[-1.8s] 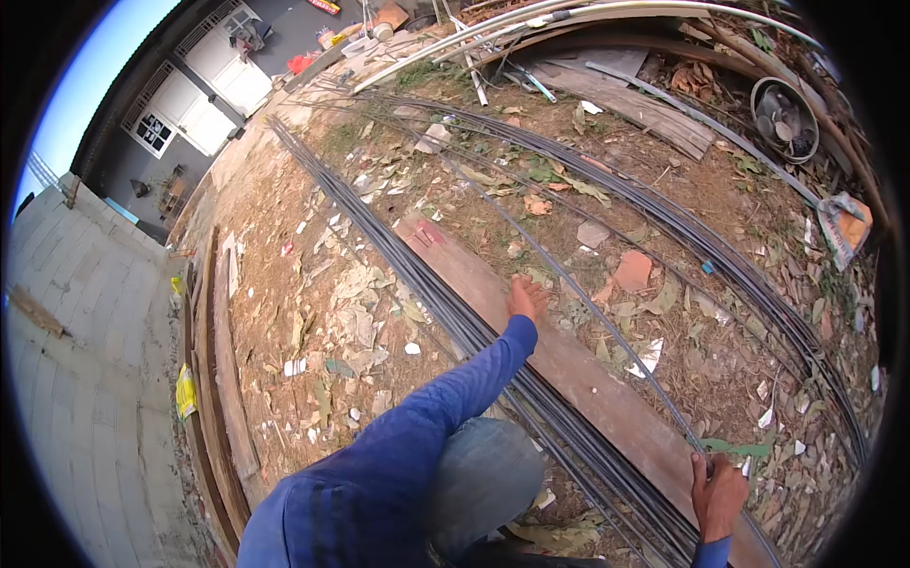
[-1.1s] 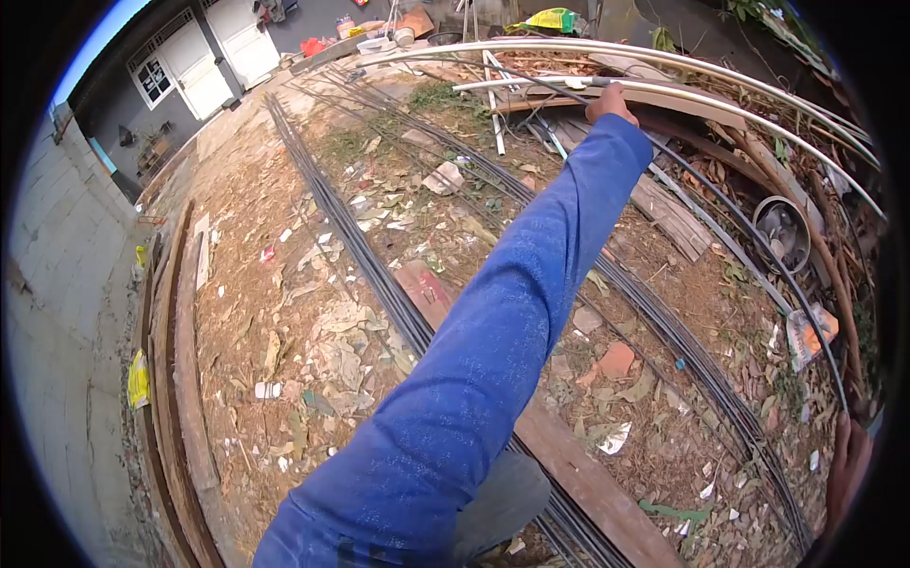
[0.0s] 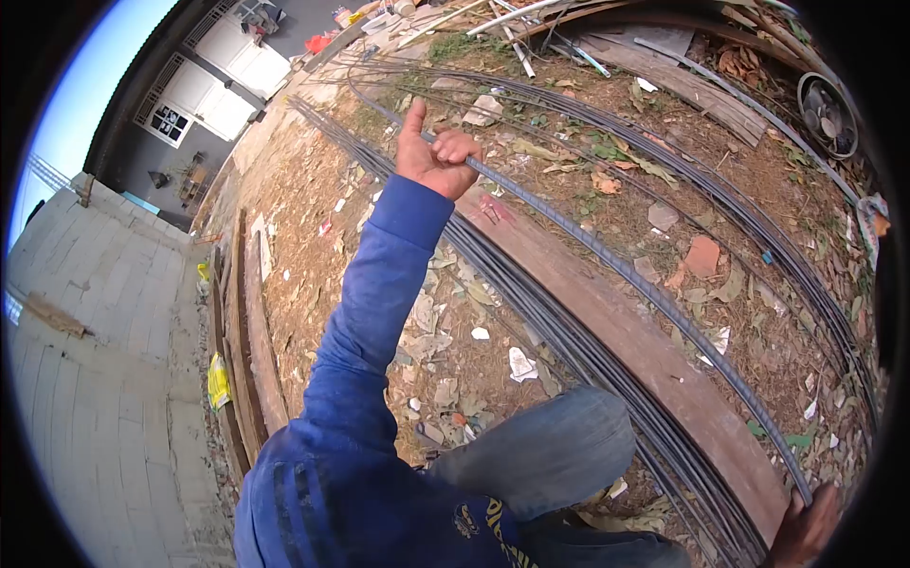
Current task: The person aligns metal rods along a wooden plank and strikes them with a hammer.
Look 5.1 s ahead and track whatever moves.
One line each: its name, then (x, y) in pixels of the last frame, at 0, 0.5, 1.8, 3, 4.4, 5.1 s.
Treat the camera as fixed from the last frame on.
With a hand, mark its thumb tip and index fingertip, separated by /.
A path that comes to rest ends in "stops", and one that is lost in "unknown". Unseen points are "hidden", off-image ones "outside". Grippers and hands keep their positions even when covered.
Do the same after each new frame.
long ribbed steel rod: (654, 295) (625, 395) (629, 416) (677, 445) (668, 392) (677, 395)
left hand: (432, 111)/(446, 140) (531, 256)/(528, 280) (502, 248)/(500, 261) (621, 373)/(605, 364) (636, 368)/(620, 352) (640, 365)/(625, 346)
right hand: (787, 489)/(806, 496) (699, 519)/(716, 517) (687, 491)/(699, 489) (689, 469)/(694, 473) (702, 440)/(718, 450) (703, 439)/(718, 451)

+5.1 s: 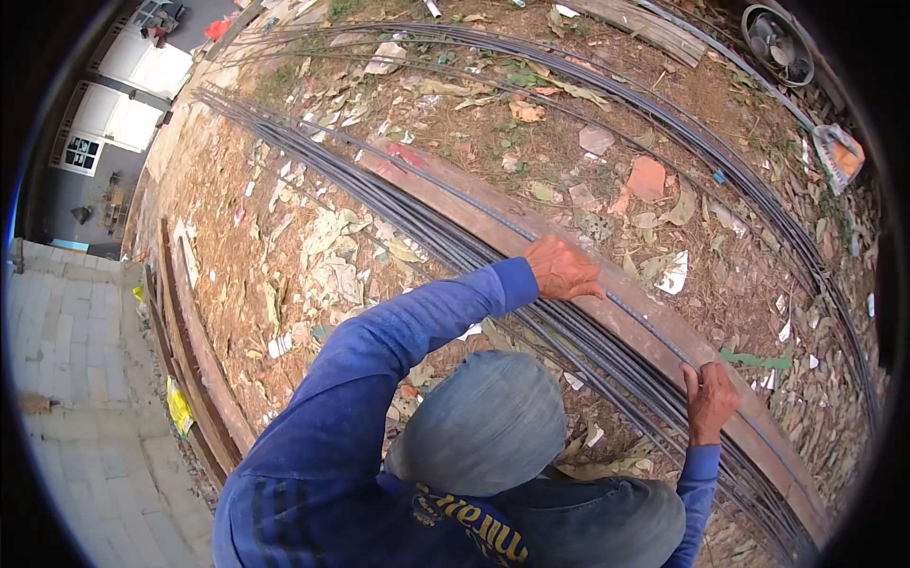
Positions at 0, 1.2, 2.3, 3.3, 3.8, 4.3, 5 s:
long ribbed steel rod: (647, 325) (651, 341) (644, 347) (653, 335) (646, 345) (649, 353) (662, 347)
left hand: (599, 297)/(577, 278) (592, 250)/(584, 236) (576, 294)/(559, 279) (597, 290)/(574, 277) (601, 305)/(582, 295) (608, 312)/(588, 303) (618, 303)/(589, 300)
right hand: (684, 369)/(703, 382) (669, 361)/(682, 377) (660, 374)/(676, 384) (673, 357)/(680, 376) (670, 367)/(674, 385) (666, 375)/(679, 389) (683, 365)/(693, 396)

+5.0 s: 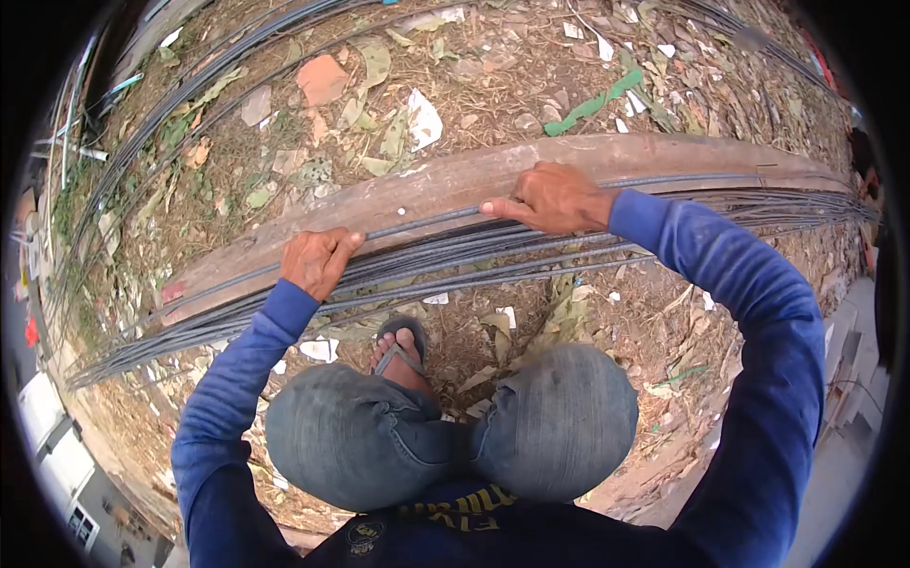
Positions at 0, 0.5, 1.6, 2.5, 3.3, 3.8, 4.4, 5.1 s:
long ribbed steel rod: (448, 216) (432, 206) (522, 188) (497, 193) (496, 191) (482, 193) (464, 196) (513, 186)
hammer with wooden handle: hidden hidden (606, 395) (599, 399) (779, 551) (505, 262) (455, 262) (579, 229)
left hand: (361, 234)/(344, 255) (345, 185)/(337, 177) (365, 166)/(359, 180) (358, 166)/(359, 179) (356, 165)/(360, 183) (355, 170)/(358, 187) (355, 165)/(357, 182) (361, 164)/(361, 178)
right hand: (485, 211)/(542, 215) (478, 197)/(533, 205) (577, 414)/(586, 425) (536, 432)/(511, 418) (745, 496)/(722, 486) (493, 304)/(509, 302) (507, 321)/(494, 326) (582, 269)/(569, 307)

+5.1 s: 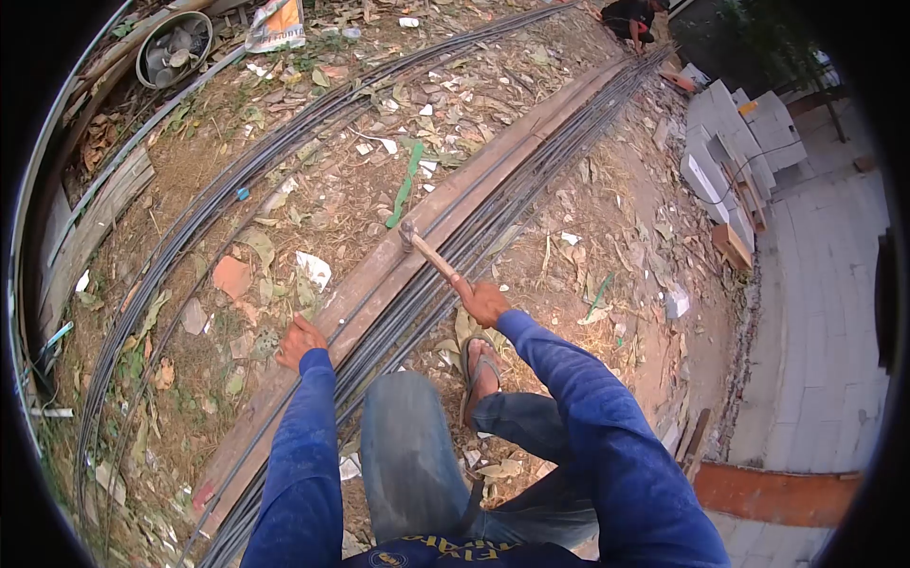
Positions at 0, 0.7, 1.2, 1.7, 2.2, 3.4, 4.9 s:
long ribbed steel rod: (391, 270) (386, 275) (407, 250) (405, 252) (405, 256) (395, 271) (483, 176)
hammer with wooden handle: (435, 258) (529, 221) (547, 327) (529, 362) (595, 327) (587, 362) (555, 144)
left hand: (298, 313)/(301, 325) (297, 327)/(283, 327) (325, 363)/(315, 353) (321, 357)/(312, 358) (323, 359)/(316, 364) (324, 354)/(311, 356) (460, 167)/(437, 163)
right hand: (456, 278)/(471, 307) (519, 254)/(500, 269) (551, 345)/(558, 357) (528, 382)/(542, 381) (591, 261)/(595, 237) (582, 403)/(580, 414) (572, 158)/(570, 172)

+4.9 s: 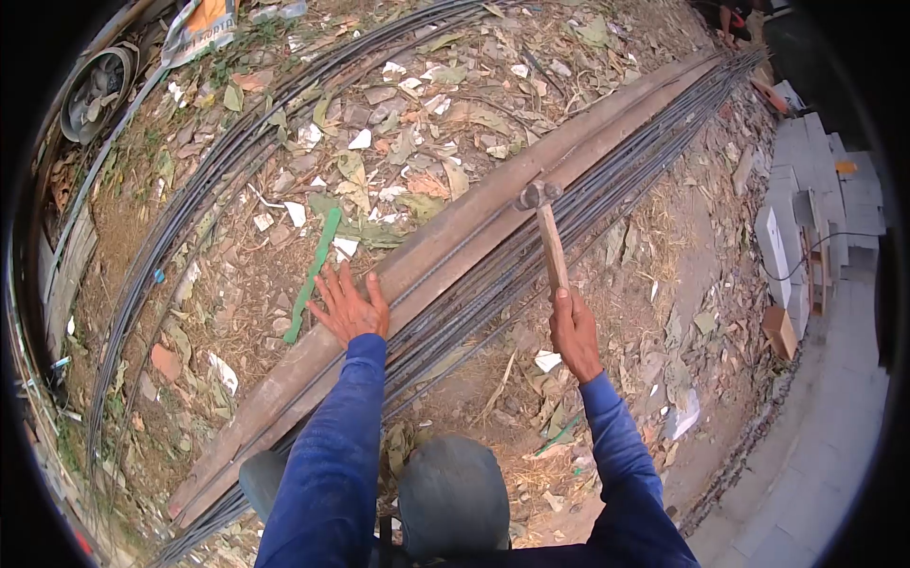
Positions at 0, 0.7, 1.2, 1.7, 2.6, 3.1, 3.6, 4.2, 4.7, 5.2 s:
long ribbed steel rod: (412, 285) (423, 275) (414, 282) (404, 291) (352, 339) (369, 326) (463, 240) stops
hammer with wooden handle: (550, 241) (627, 159) (820, 388) (728, 298) (427, 358) (508, 364) (799, 352) (789, 264) (656, 180) (611, 326)
left hand: (371, 275)/(341, 262) (364, 275)/(342, 263) (359, 274)/(356, 282) (359, 275)/(359, 287) (308, 325)/(296, 313) (318, 318)/(302, 306) (426, 226)/(410, 230) (423, 221)/(411, 235) stops
right hand: (569, 287)/(561, 302) (630, 198)/(614, 224) (775, 411)/(751, 323) (648, 350)/(591, 323) (450, 433)/(436, 408) (517, 406)/(497, 421) (788, 377)/(755, 331) (764, 279)/(721, 242) (621, 214)/(600, 239) (608, 365)/(616, 377)

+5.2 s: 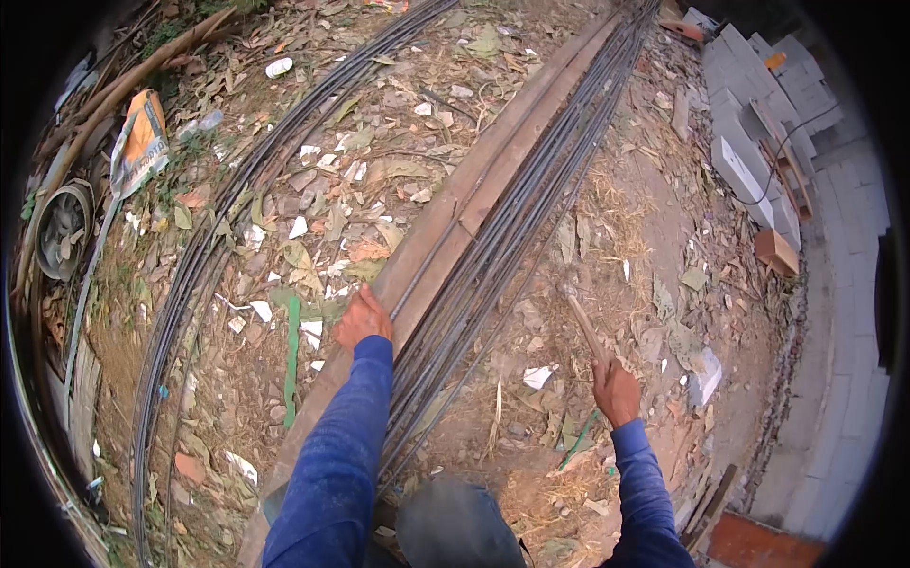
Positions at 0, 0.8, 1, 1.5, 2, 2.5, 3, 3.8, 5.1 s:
long ribbed steel rod: (407, 293) (349, 412) (354, 389) (343, 407) (348, 410) (350, 408) (358, 389) (381, 441) (296, 530)
hammer with wooden handle: (584, 324) (563, 382) (561, 384) (563, 383) (563, 381) (562, 379) (562, 382) (554, 458) hidden
left hand: (366, 286)/(366, 302) (362, 476)/(349, 453) (304, 478)/(291, 463) (300, 501)/(290, 497) (298, 506)/(294, 500) (301, 501)/(293, 499) (301, 501)/(288, 501) (308, 540)/(301, 544) outside
right hand: (593, 363)/(607, 371) (552, 417)/(573, 410) (551, 418)/(573, 412) (551, 416)/(574, 408) (551, 415)/(573, 407) (552, 415)/(575, 407) (551, 415)/(575, 408) (411, 429)/(397, 406) (374, 405)/(372, 391)

